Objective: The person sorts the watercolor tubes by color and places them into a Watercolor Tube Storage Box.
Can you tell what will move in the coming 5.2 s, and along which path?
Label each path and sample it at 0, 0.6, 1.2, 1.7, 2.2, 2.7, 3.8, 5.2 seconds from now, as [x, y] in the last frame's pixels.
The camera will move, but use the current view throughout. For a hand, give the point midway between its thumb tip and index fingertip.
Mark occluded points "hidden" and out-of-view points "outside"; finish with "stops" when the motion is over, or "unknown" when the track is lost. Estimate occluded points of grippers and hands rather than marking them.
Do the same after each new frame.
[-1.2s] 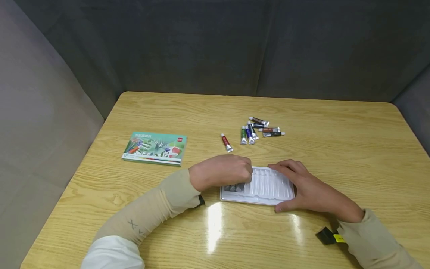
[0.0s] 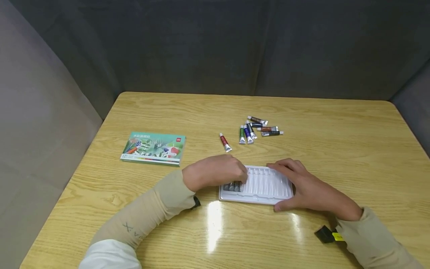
red paint tube: [225, 143] [225, 143] [225, 143] [225, 143] [225, 143] [227, 146] [226, 145] [250, 172]
left hand: [245, 181] [243, 180] [246, 178] [241, 165] [235, 155] [234, 147] [233, 145] [254, 169]

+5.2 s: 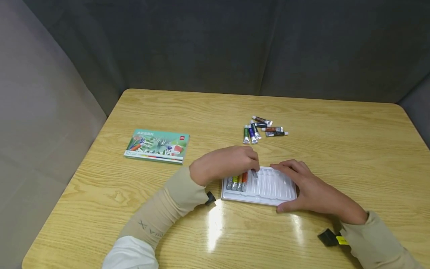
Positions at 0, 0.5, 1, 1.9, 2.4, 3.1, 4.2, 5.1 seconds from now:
red paint tube: [254, 173] [250, 180] [248, 183] [248, 185] [248, 185] [249, 183] [250, 181] [249, 185]
left hand: [257, 170] [254, 177] [253, 179] [257, 181] [253, 181] [255, 179] [256, 172] [258, 182]

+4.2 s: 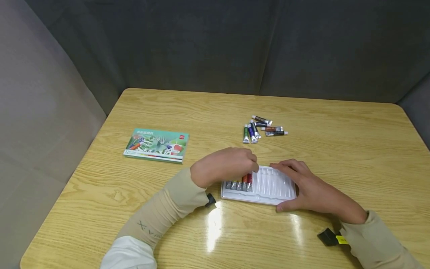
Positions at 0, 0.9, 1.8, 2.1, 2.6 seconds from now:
left hand: [255, 172] [257, 181] [258, 177] [257, 165] [253, 143]

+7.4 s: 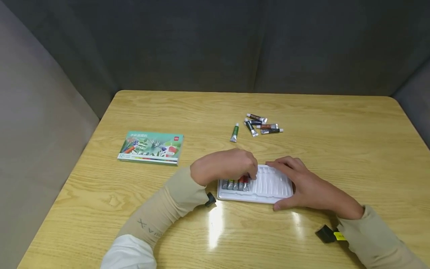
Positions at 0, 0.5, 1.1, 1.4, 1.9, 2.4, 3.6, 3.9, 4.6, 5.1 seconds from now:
left hand: [256, 175] [252, 177] [252, 179] [253, 179] [253, 179] [254, 184] [256, 182] [253, 179] [256, 177] [259, 171]

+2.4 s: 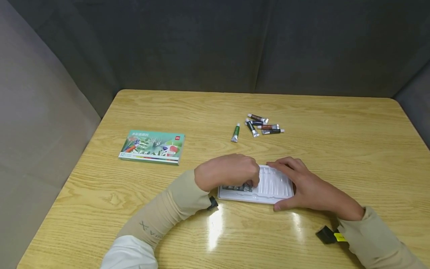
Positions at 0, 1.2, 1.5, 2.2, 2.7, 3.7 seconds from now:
left hand: [255, 184] [257, 182] [254, 179] [256, 177] [260, 171] [261, 125]

